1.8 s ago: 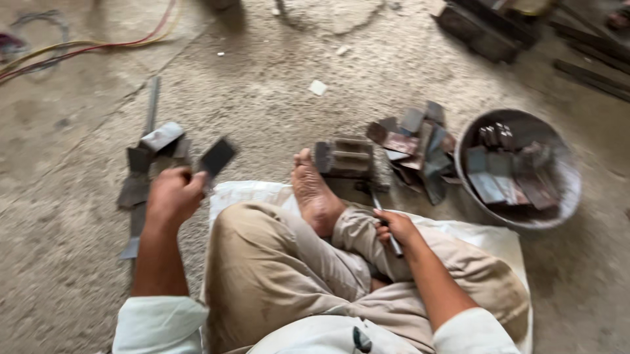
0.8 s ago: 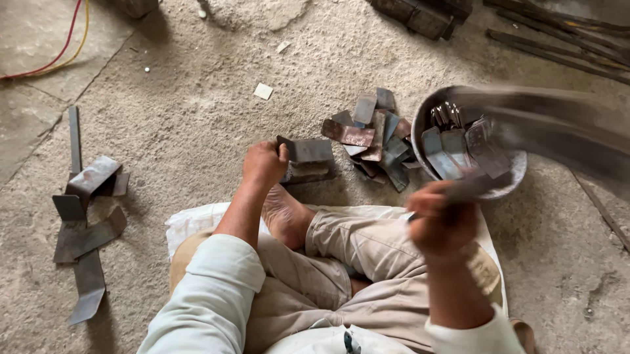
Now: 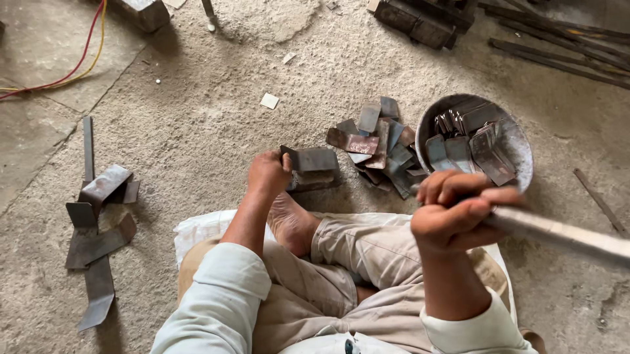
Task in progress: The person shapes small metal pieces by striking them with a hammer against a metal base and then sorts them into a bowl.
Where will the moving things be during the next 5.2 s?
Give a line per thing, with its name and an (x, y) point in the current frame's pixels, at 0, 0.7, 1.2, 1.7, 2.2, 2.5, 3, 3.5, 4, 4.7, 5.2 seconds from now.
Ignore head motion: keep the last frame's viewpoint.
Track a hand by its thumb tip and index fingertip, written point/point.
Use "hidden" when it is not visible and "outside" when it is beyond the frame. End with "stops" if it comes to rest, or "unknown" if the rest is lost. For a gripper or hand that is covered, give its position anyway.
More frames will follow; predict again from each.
ball-peen hammer: (561, 234) (540, 227) (595, 207) (433, 140) (356, 156) (535, 189) (400, 142) (394, 149) (521, 237) (364, 153) (410, 153)
bent dark gray metal plate: (308, 159) (304, 160) (305, 159) (304, 164) (302, 161) (301, 161) (298, 159) (290, 158) (312, 159) (308, 161) (308, 165)
left hand: (287, 154)/(281, 159) (284, 154)/(281, 157) (284, 155)/(278, 159) (283, 156)/(278, 160) (282, 155)/(277, 159) (280, 156)/(275, 159) (277, 154)/(272, 158) (265, 155)/(270, 165) (291, 157)/(285, 165) (285, 152)/(283, 157) (284, 155)/(294, 156)
right hand: (459, 205)/(459, 195) (428, 203)/(424, 201) (470, 190)/(475, 184) (404, 178)/(403, 180) (363, 192)/(369, 188) (417, 186)/(422, 186) (386, 190)/(392, 186) (382, 194)/(385, 193) (441, 228)/(446, 208) (358, 198)/(360, 203) (392, 195)/(392, 198)

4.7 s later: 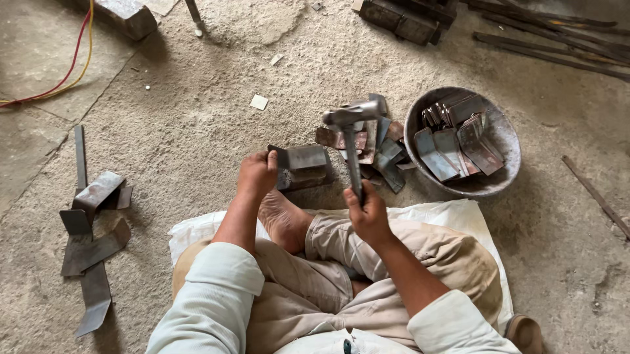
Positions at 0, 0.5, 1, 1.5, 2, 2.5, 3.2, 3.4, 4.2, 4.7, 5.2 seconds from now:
ball-peen hammer: (351, 148) (396, 145) (398, 144) (395, 148) (360, 143) (328, 163) (344, 221) (344, 221) (351, 219) (345, 218) (343, 214)
bent dark gray metal plate: (298, 158) (297, 162) (306, 179) (309, 171) (308, 175) (307, 174) (390, 140) stops
bent blue-gray metal plate: (96, 297) (96, 297) (96, 297) (96, 297) (96, 297) (96, 297) (96, 297) (96, 297) (100, 301) (267, 183) (300, 159)
left hand: (274, 150)/(273, 155) (273, 153)/(283, 154) (308, 199)/(307, 197) (313, 194)/(314, 189) (310, 195)/(309, 190) (311, 195)/(310, 190) (345, 155)/(327, 140) (268, 194)/(258, 177) (122, 320)/(91, 329) (260, 213)/(245, 192) (284, 165)/(261, 153)
right hand: (347, 193)/(350, 197) (380, 188)/(381, 191) (382, 187)/(384, 190) (383, 190)/(385, 193) (358, 178)/(360, 180) (338, 187)/(347, 181) (342, 228)/(349, 239) (344, 230)/(347, 237) (353, 218)/(348, 231) (343, 217)/(339, 229) (339, 205)/(335, 217)

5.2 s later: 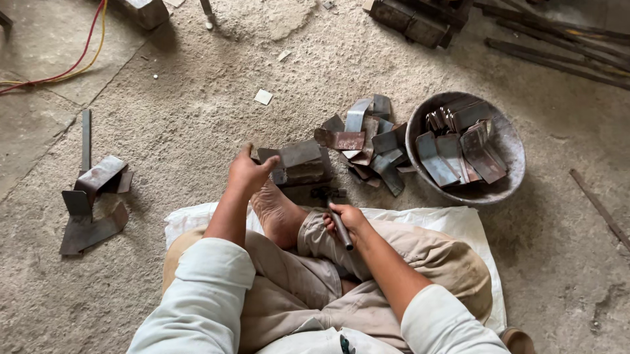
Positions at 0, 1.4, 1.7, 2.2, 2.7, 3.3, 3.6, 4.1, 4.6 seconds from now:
ball-peen hammer: (335, 213) (410, 145) (353, 109) (325, 147) (326, 154) (334, 156) (346, 135) (358, 182) (346, 214)
bent blue-gray metal plate: (292, 155) (296, 150) (294, 151) (295, 153) (295, 153) (293, 154) (293, 157) (290, 154) (364, 132)
left hand: (276, 160)/(255, 148) (274, 143)/(271, 146) (271, 145)/(267, 149) (271, 143)/(271, 145) (271, 144)/(266, 147) (269, 146)/(265, 149) (268, 145)/(264, 149) (260, 147)/(262, 157) (285, 170)/(283, 162)
right hand: (331, 204)/(327, 216) (365, 160)/(377, 135) (350, 143)/(345, 146) (329, 162)/(331, 159) (329, 169)/(332, 159) (336, 167)/(336, 159) (348, 163)/(350, 153) (354, 203)/(357, 207) (339, 221)/(341, 226)

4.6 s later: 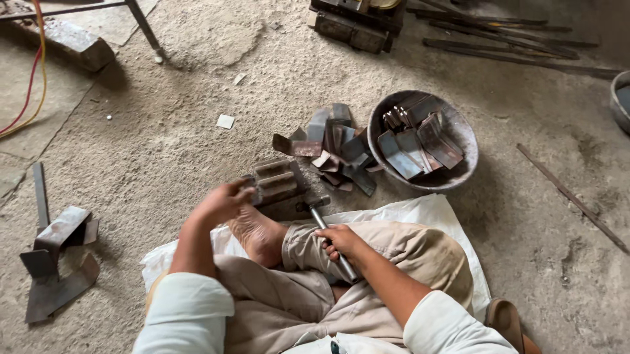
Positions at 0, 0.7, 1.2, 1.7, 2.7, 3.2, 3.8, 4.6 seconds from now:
ball-peen hammer: (321, 224) (330, 231) (326, 230) (318, 221) (285, 167) (320, 163) (349, 162) (303, 164)
bent dark metal plate with rounded end: (40, 276) (8, 275) outside (257, 171) stops
left hand: (253, 192)/(250, 183) (43, 271)/outside (21, 243)/outside (228, 163)/(231, 173) (243, 169)/(240, 176) (245, 170)/(241, 177) (244, 170)/(239, 178) (238, 172)/(234, 180)
right hand: (315, 233)/(317, 237) (330, 231)/(328, 240) (326, 230)/(325, 239) (317, 223)/(317, 231) (289, 186)/(294, 176) (311, 187)/(308, 179) (332, 180)/(326, 186) (310, 181)/(312, 186)

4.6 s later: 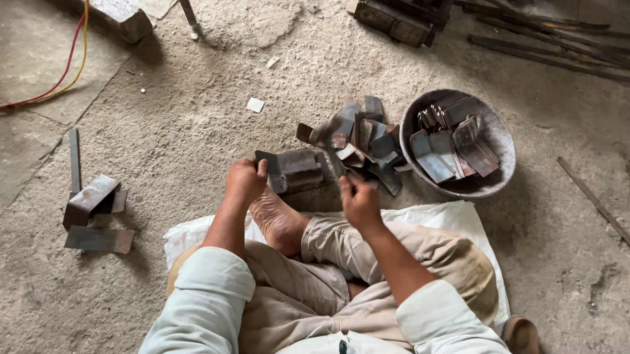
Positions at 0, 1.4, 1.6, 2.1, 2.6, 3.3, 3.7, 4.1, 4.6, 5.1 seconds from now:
ball-peen hammer: (333, 159) (347, 222) (351, 221) (351, 216) (341, 215) (359, 169) (485, 216) (451, 121) (329, 144) (328, 175)
bent dark metal plate with rounded end: (286, 162) (373, 143) stops
bent gray metal plate with rusty end: (99, 239) (99, 239) (99, 239) (91, 242) (289, 154) (300, 156) (298, 155) (300, 158) (297, 159) (295, 157)
left hand: (265, 160)/(259, 168) (173, 192)/(169, 189) (95, 233)/(93, 241) (132, 242)/(125, 240) (253, 162)/(256, 158) (280, 154)/(275, 157) (278, 152)/(277, 157) (278, 152)/(273, 156) stops
right hand: (338, 178)/(339, 183) (344, 228)/(343, 233) (350, 221)/(348, 228) (350, 219)/(347, 228) (338, 219)/(338, 227) (360, 204)/(360, 205) (407, 199)/(397, 190) (395, 157)/(389, 149) (336, 175)/(341, 172) (335, 182)/(338, 180)

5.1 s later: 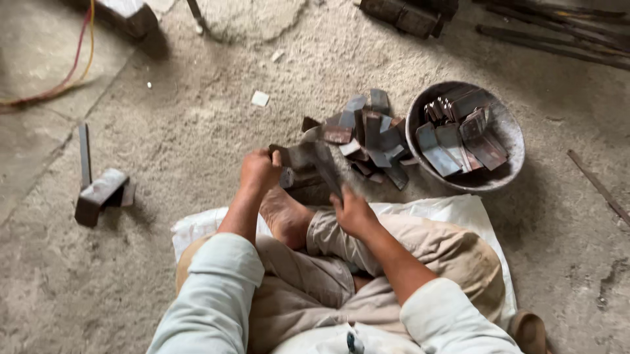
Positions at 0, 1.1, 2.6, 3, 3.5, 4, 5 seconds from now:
ball-peen hammer: (328, 175) (497, 187) (345, 210) (349, 217) (346, 216) (341, 215) (391, 151)
bent gray metal plate with rusty end: (296, 155) (297, 156) (356, 111) stops
bent shiny rust-spotted metal plate: (100, 191) (100, 191) (100, 191) (100, 191) (106, 190) (107, 181) (307, 148)
left hand: (278, 153)/(272, 157) (275, 151)/(268, 156) (341, 164)/(340, 165) (253, 177)/(247, 167) (101, 221)/(60, 206) (103, 201)/(104, 204) (286, 148)/(280, 153)
right hand: (335, 183)/(339, 180) (408, 182)/(408, 179) (345, 225)/(351, 236) (350, 224)/(349, 231) (352, 220)/(348, 230) (347, 218)/(342, 228) (385, 198)/(383, 195)

